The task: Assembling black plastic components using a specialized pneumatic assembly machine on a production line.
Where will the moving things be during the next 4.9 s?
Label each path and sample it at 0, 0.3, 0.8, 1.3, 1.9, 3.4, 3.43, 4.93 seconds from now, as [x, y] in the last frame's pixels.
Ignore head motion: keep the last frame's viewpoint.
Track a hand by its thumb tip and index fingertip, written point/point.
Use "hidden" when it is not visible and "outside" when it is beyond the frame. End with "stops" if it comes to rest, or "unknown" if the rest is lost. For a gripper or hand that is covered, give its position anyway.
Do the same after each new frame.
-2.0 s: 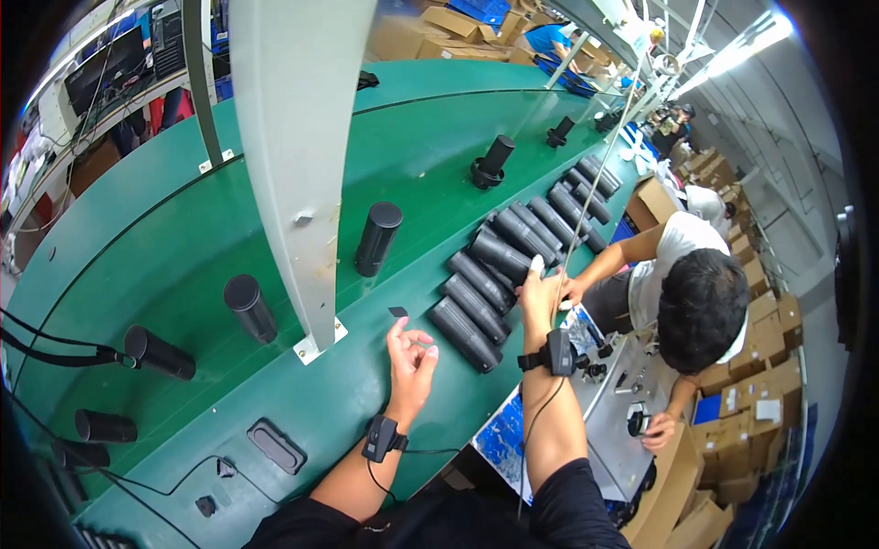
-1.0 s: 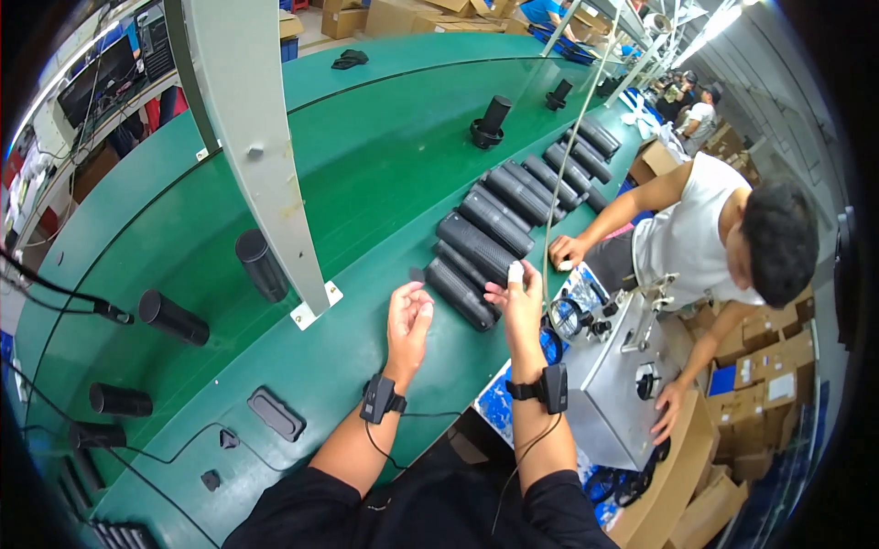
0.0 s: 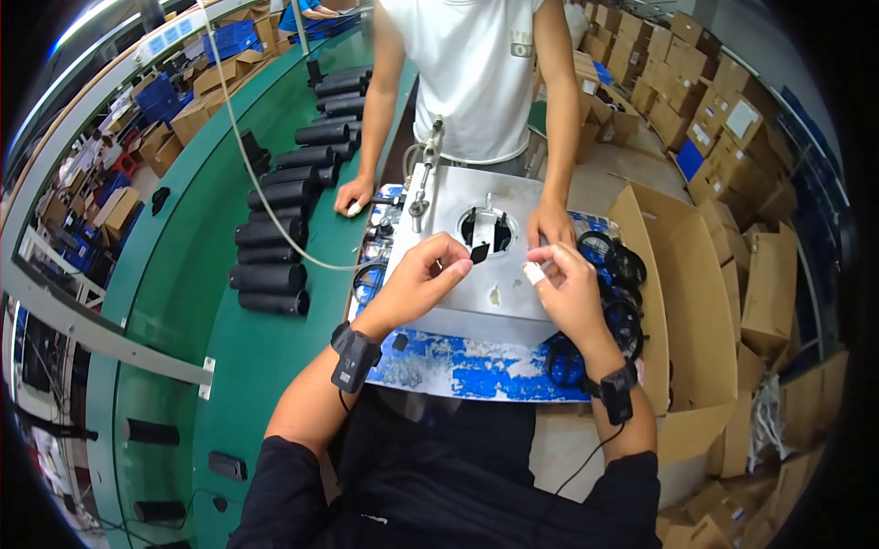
small black square pad: [479, 254] [490, 242] [488, 246] [490, 250] [513, 242] [497, 228] [497, 230] [498, 242]
left hand: [470, 266]/[465, 264] [476, 250]/[478, 254] [465, 249]/[476, 256] [469, 255]/[476, 262] [467, 266]/[478, 257] [485, 238]/[483, 233] stops
right hand: [531, 269]/[533, 259] [527, 243]/[528, 226] [514, 261]/[512, 249] [512, 265]/[511, 254] [534, 255]/[529, 242] [524, 259]/[518, 251] [525, 257]/[519, 250] [522, 239]/[508, 235]

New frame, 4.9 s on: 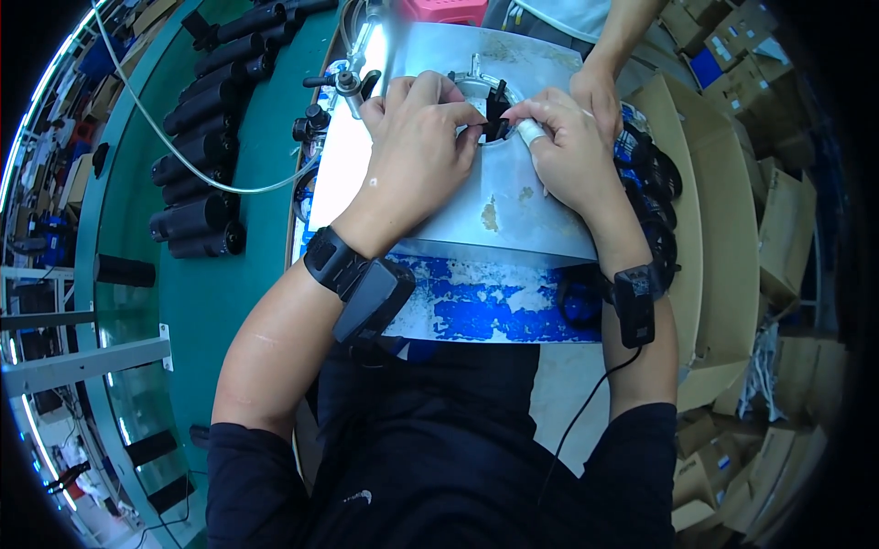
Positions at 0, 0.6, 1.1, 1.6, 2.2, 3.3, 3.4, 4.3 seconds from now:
left hand: [470, 130]/[473, 123] [473, 130]/[476, 123] [471, 131]/[474, 125] [472, 135]/[475, 128] [475, 141]/[482, 136] [485, 135]/[489, 133] [487, 134]/[490, 130] [497, 134]/[478, 130]

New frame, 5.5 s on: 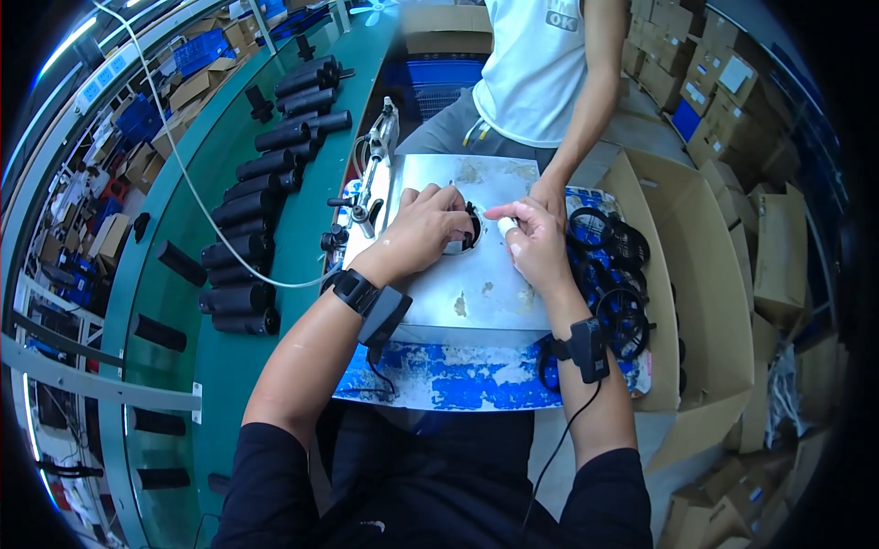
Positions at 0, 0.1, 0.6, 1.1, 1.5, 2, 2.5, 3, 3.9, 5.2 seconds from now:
black plastic tube housing: [183, 264] [183, 264] [183, 264] [183, 264] [183, 264] [183, 264] [183, 264] [183, 264] [191, 224] [235, 221]
left hand: [458, 236]/[468, 237] [458, 236]/[466, 237] [446, 248]/[462, 246] [459, 262]/[468, 244] [467, 241]/[475, 237] [478, 244]/[470, 238] [479, 242]/[465, 240] [473, 248]/[467, 241] [198, 226]/[183, 208] [209, 208]/[206, 210]
right hand: [507, 223]/[490, 216] [507, 223]/[491, 216] [507, 223]/[491, 217] [507, 224]/[490, 218] [506, 226]/[490, 219] [509, 224]/[493, 218] [506, 224]/[491, 218] [491, 230]/[476, 217] [497, 247]/[481, 225] [340, 209]/[342, 205]

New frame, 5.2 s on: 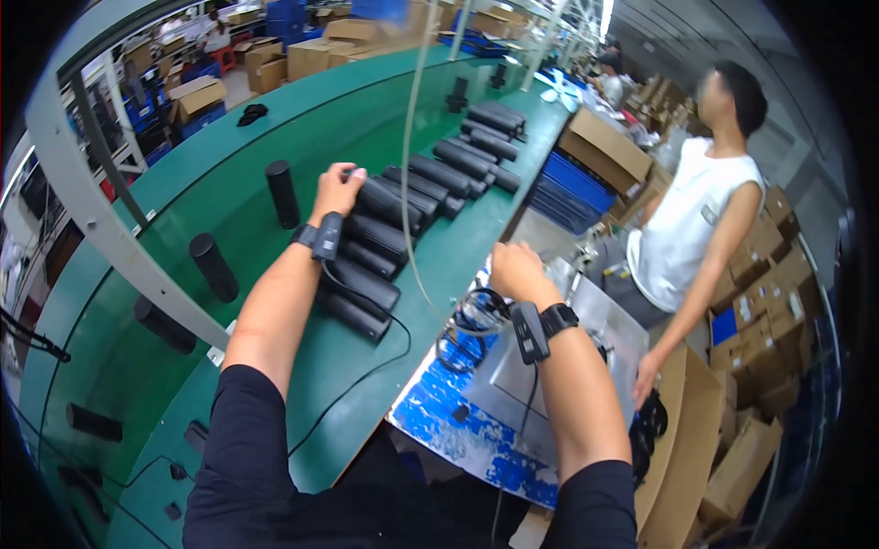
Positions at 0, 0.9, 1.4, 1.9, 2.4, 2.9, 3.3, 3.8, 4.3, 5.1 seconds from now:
black plastic tube housing: [283, 194] [289, 204] [349, 244] [360, 252] stops
black plastic tube housing: [213, 266] [213, 266] [213, 266] [231, 258] [333, 395] [529, 443] stops
left hand: [363, 169]/[352, 165] [301, 173]/[285, 153] [332, 201]/[314, 208] [247, 225]/[236, 204] [312, 364]/[311, 326] outside/[623, 517] unknown
right hand: [499, 273]/[497, 268] [475, 505]/[469, 491] [449, 502]/[447, 490] [456, 497]/[453, 485] [461, 501]/[458, 481] [484, 468]/[505, 440] [492, 457]/[514, 438] stops

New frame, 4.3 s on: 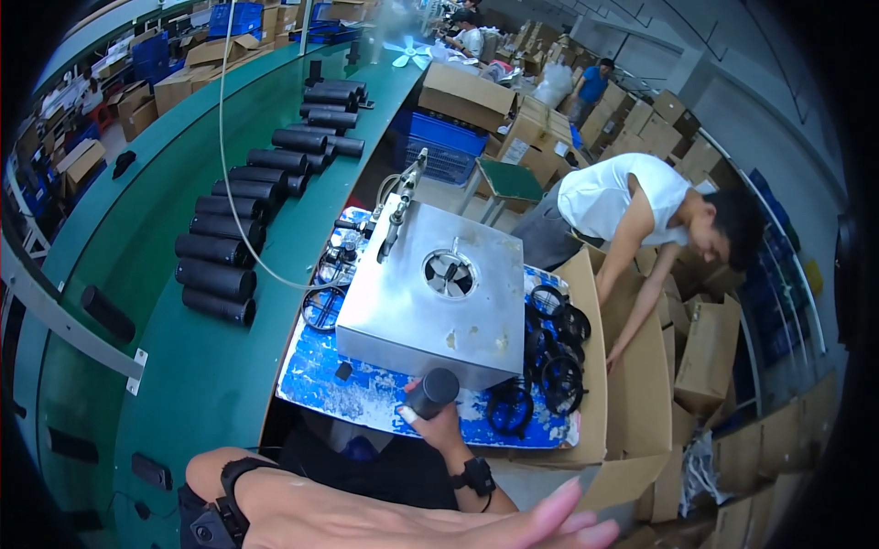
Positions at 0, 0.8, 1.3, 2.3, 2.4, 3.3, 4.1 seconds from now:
black plastic tube housing: [431, 394] [431, 392] [439, 387] [443, 378] [445, 383] [422, 375] [422, 381]
left hand: [234, 537]/[557, 530] [614, 499]/[677, 491] outside/[642, 485] [313, 387]/[324, 380] [314, 385]/[324, 377] [303, 379]/[311, 370] [303, 381]/[310, 375]
right hand: [400, 411]/[413, 389] [399, 409]/[412, 385] [403, 407]/[417, 384] [406, 394]/[421, 377] [406, 393]/[423, 376] [393, 394]/[430, 364] [389, 400]/[425, 368]

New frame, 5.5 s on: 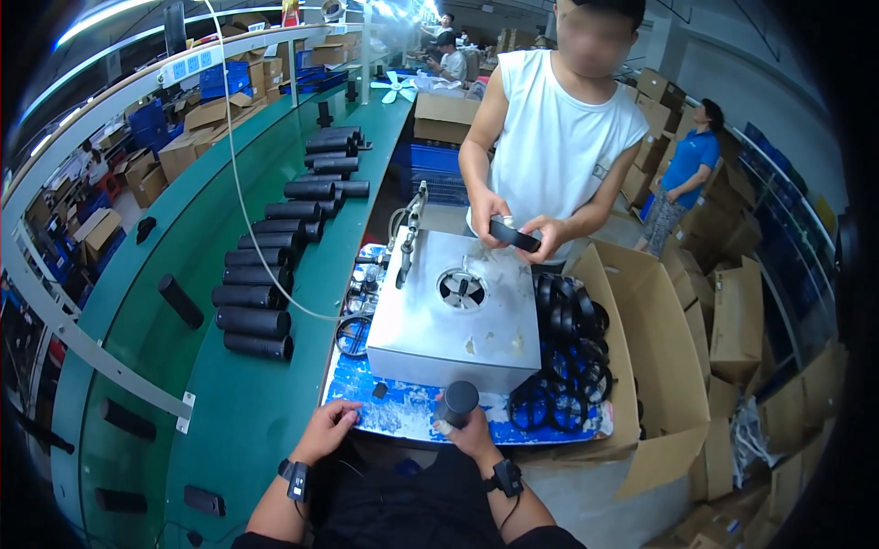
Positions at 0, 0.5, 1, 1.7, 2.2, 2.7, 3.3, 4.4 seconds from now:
black plastic tube housing: [457, 405] [464, 405] [456, 407] [453, 407] [450, 408] [453, 406] [476, 394] [492, 261]
right hand: [432, 427]/[448, 395] [441, 421]/[452, 395] [436, 424]/[447, 397] [432, 426]/[450, 396] [429, 430]/[450, 396] [429, 428]/[450, 395] [457, 406]/[473, 380] [486, 255]/[506, 243]

